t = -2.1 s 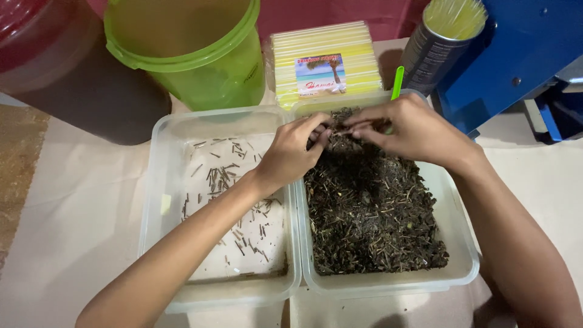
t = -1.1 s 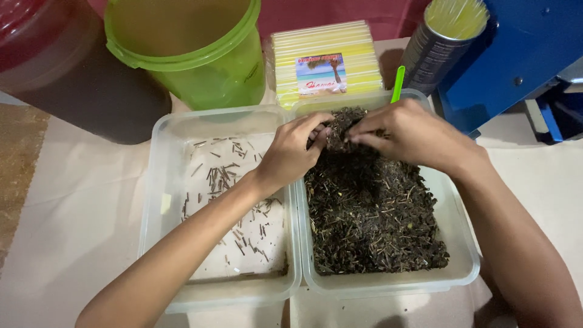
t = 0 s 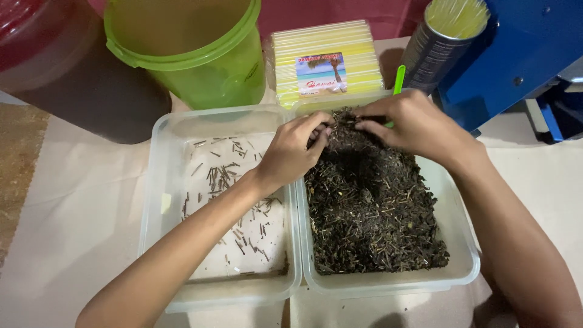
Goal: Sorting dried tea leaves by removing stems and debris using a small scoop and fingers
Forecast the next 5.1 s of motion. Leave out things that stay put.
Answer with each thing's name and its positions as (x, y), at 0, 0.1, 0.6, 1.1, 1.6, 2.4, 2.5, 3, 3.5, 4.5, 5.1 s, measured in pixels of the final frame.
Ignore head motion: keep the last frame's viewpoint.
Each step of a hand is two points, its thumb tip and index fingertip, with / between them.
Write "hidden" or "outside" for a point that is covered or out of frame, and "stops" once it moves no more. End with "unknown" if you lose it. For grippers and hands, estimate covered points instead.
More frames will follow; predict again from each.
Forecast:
small green plastic scoop: (396, 93) (396, 93) (396, 93) (396, 93) (396, 93) (396, 93) (396, 93) (391, 103) (410, 130) (377, 244) (368, 222)
right hand: (360, 126)/(355, 120) (365, 124)/(360, 115) (364, 134)/(355, 125) (361, 131)/(352, 121) (354, 158)/(353, 133) (364, 127)/(355, 121) (373, 115)/(371, 107) (397, 105)/(404, 96) (399, 140)/(402, 122) (396, 239)/(386, 237) (377, 211)/(367, 211)

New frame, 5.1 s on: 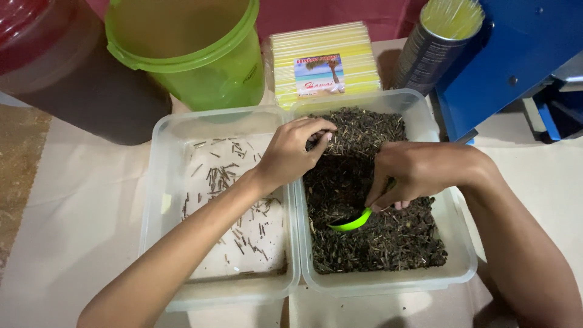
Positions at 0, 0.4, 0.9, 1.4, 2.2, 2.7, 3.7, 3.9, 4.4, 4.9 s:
small green plastic scoop: (362, 217) (359, 212) (357, 203) (362, 177) (381, 141) (369, 189) (394, 180) (389, 174) (371, 139) (390, 103)
left hand: (331, 135)/(338, 129) (332, 132)/(335, 126) (330, 129)/(333, 123) (313, 117)/(319, 115) (314, 118)/(319, 114) (316, 119)/(320, 114) (319, 121)/(323, 117) (321, 123)/(325, 117) stops
right hand: (374, 209)/(365, 210) (372, 209)/(363, 207) (365, 199)/(354, 198) (380, 175)/(363, 174) (394, 143)/(378, 141) (382, 190)/(365, 191) (399, 176)/(388, 172) (395, 167)/(388, 166) (380, 127)/(376, 133) (404, 101)/(405, 97)

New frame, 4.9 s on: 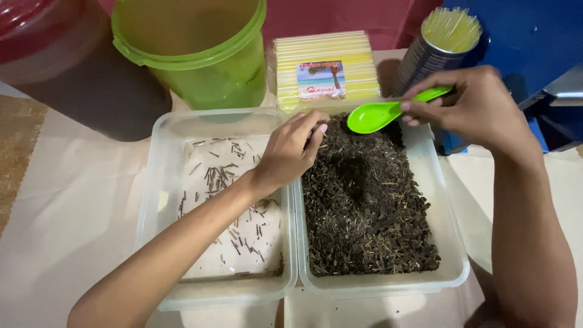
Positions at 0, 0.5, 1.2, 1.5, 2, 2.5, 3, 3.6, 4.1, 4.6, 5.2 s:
small green plastic scoop: (392, 109) (408, 117) (419, 89) stops
right hand: (404, 108)/(405, 105) (411, 110)/(424, 90) (357, 145)/(351, 137) (351, 154)/(360, 153) (365, 138)/(367, 137) (370, 136)/(369, 132) (367, 138)/(366, 132) (339, 139)/(338, 138) (355, 127)/(352, 114) (347, 127)/(339, 119) (349, 124)/(347, 118)

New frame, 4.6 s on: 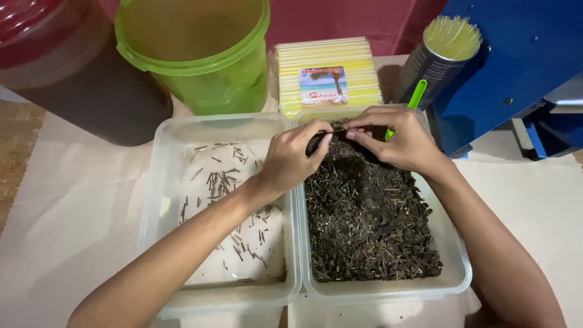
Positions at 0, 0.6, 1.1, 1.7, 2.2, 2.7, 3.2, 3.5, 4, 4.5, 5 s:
right hand: (350, 135)/(343, 126) (353, 131)/(351, 125) (391, 115)/(383, 106) (367, 137)/(365, 135) (362, 126)/(351, 124) (365, 133)/(368, 130) (380, 137)/(378, 136) (372, 148)/(373, 145) (385, 144)/(385, 141) (395, 142)/(391, 134) (372, 150)/(364, 147)

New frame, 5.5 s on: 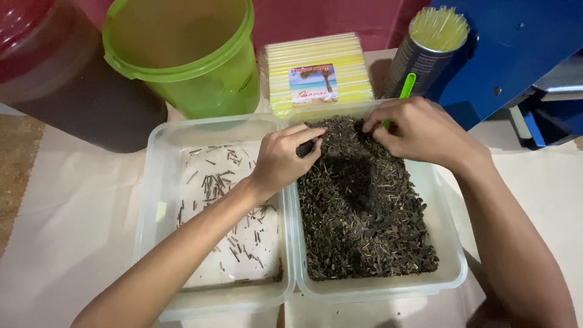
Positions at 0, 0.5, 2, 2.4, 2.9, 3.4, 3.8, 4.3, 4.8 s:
small green plastic scoop: (404, 95) (404, 95) (404, 95) (394, 114) (390, 118) (387, 155) (384, 135) (368, 112) (384, 123)
left hand: (318, 140)/(328, 131) (316, 141)/(326, 134) (319, 141)/(323, 141) (320, 142)/(323, 143) (319, 140)/(327, 138) (317, 140)/(327, 133) (318, 135)/(323, 118) stops
right hand: (376, 130)/(372, 135) (368, 148)/(377, 151) (394, 114)/(406, 113) (389, 100)/(408, 94) (391, 109)/(394, 108) (378, 157)/(368, 146) (373, 129)/(381, 123) (372, 106)/(388, 109) (389, 117)/(401, 117)

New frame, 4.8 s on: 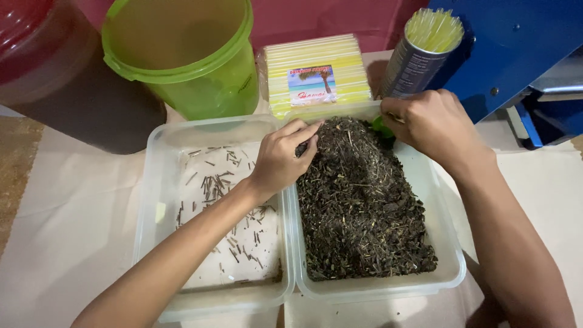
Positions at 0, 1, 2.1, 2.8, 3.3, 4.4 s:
small green plastic scoop: (383, 124) (388, 134) hidden (392, 130) (354, 120) (357, 117)
right hand: (388, 118)/(400, 118) (381, 131)/(393, 135) (373, 149)/(375, 156) (383, 129)/(386, 137) (377, 124)/(376, 122) (371, 120)/(370, 111)

